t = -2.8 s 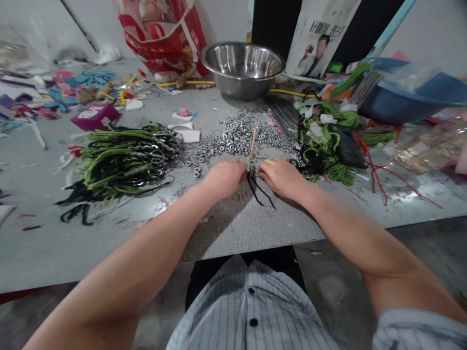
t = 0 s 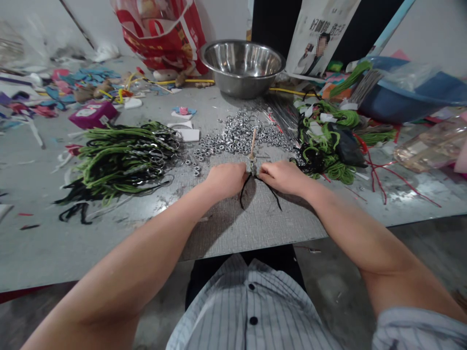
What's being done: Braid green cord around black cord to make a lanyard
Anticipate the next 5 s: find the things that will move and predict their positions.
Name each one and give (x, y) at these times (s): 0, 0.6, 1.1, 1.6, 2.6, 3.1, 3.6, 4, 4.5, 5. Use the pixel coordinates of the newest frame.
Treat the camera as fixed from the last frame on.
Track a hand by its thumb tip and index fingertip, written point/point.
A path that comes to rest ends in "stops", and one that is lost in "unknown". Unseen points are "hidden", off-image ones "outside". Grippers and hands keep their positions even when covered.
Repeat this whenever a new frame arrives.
right hand: (260, 175)/(262, 178) (257, 175)/(255, 176) (255, 176)/(251, 175) (269, 158)/(262, 157) (269, 139)/(268, 143) (254, 178)/(253, 182) (253, 180)/(255, 185) (256, 174)/(255, 174) (254, 178)/(255, 177) (283, 166)/(281, 168)

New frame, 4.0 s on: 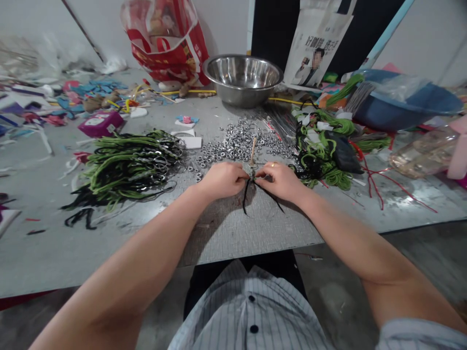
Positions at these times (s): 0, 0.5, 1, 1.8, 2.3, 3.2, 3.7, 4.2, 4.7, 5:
black smartphone: (344, 154) (344, 154) (344, 154) (344, 154) (344, 154) (344, 154) (343, 151) (337, 144) (323, 129) (319, 131)
left hand: (240, 179)/(246, 182) (241, 182)/(248, 185) (238, 176)/(245, 175) (255, 177)/(252, 179) (257, 179)/(254, 185) (259, 177)/(252, 179) (249, 174)/(246, 182) stops
right hand: (256, 180)/(255, 180) (254, 184)/(255, 182) (283, 172)/(280, 174) (266, 165)/(272, 167) (256, 168)/(263, 165) (264, 161)/(267, 159) (344, 145)/(355, 143) (325, 153)/(349, 146) (310, 146)/(343, 122) (306, 149)/(339, 120)

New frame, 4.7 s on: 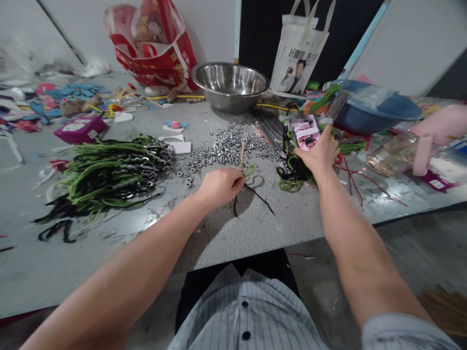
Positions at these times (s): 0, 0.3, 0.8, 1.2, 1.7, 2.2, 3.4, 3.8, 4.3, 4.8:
black smartphone: (307, 134) (303, 136) (304, 137) (311, 146) (314, 155) stops
left hand: (241, 180)/(237, 188) (241, 180)/(237, 187) (241, 180)/(237, 188) (242, 179)/(239, 187) (241, 181)/(241, 186) (244, 179)/(241, 187) (237, 191)/(238, 190) stops
right hand: (296, 150)/(325, 127) (293, 152)/(321, 126) (293, 153)/(322, 129) (300, 157)/(330, 139) (253, 177)/(241, 174) (248, 179)/(243, 179) (249, 189)/(248, 191) (248, 189)/(246, 191) (249, 190)/(246, 192) (247, 194)/(245, 189)

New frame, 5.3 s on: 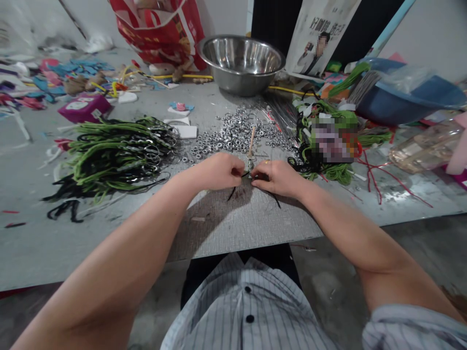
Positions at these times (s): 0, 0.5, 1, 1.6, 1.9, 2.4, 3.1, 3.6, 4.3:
green and black cord lanyard: (248, 176) (245, 177) (243, 178) (241, 179) (241, 179) (238, 178) (244, 175) (249, 174) (252, 175)
left hand: (234, 179)/(235, 184) (227, 185)/(227, 187) (213, 178)/(211, 174) (216, 185)/(214, 187) (214, 186)/(214, 188) (214, 189)/(206, 186) (238, 157)/(238, 164) (245, 156)/(246, 155) (251, 165)/(253, 168)
right hand: (253, 183)/(251, 179) (251, 183)/(251, 179) (254, 181)/(255, 179) (243, 201)/(235, 188) (243, 202)/(244, 195) (242, 206)/(234, 190) (245, 184)/(246, 181) (253, 167)/(255, 173) (255, 162)/(263, 173)

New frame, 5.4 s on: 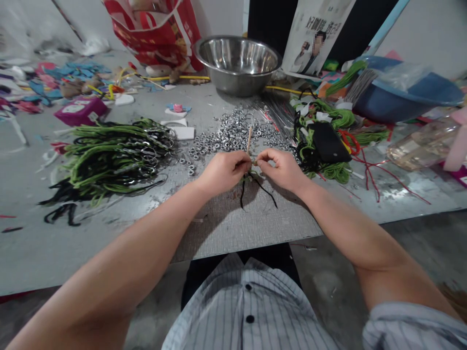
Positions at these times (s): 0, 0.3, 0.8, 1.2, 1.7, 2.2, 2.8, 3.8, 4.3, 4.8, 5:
left hand: (245, 165)/(248, 169) (245, 163)/(248, 167) (249, 165)/(250, 170) (250, 163)/(251, 168) (245, 169)/(248, 174) (237, 180)/(241, 186) (240, 178)/(244, 182) (244, 182)/(244, 180) stops
right hand: (257, 163)/(257, 166) (259, 152)/(258, 165) (253, 157)/(262, 169) (252, 160)/(258, 166) (253, 170)/(255, 170) (254, 179)/(252, 181) (252, 180)/(250, 181) (256, 178)/(254, 181) (254, 179)/(254, 179) (261, 178)/(262, 178) (261, 178)/(262, 179)

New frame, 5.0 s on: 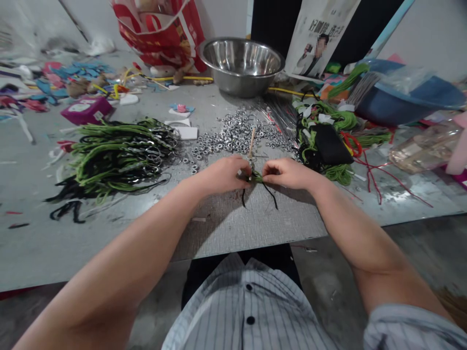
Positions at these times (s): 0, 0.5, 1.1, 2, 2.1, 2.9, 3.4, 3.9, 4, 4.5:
left hand: (247, 184)/(247, 178) (232, 183)/(228, 182) (222, 184)/(222, 188) (232, 168)/(233, 168) (225, 168)/(222, 170) (248, 181)/(248, 179) stops
right hand: (263, 179)/(264, 179) (260, 182)/(260, 180) (269, 182)/(268, 182) (270, 181)/(270, 181) (270, 181)/(270, 180) (270, 180)/(270, 180) (274, 173)/(273, 175) (272, 178)/(266, 175) (268, 189)/(261, 186) (256, 182)/(255, 185)

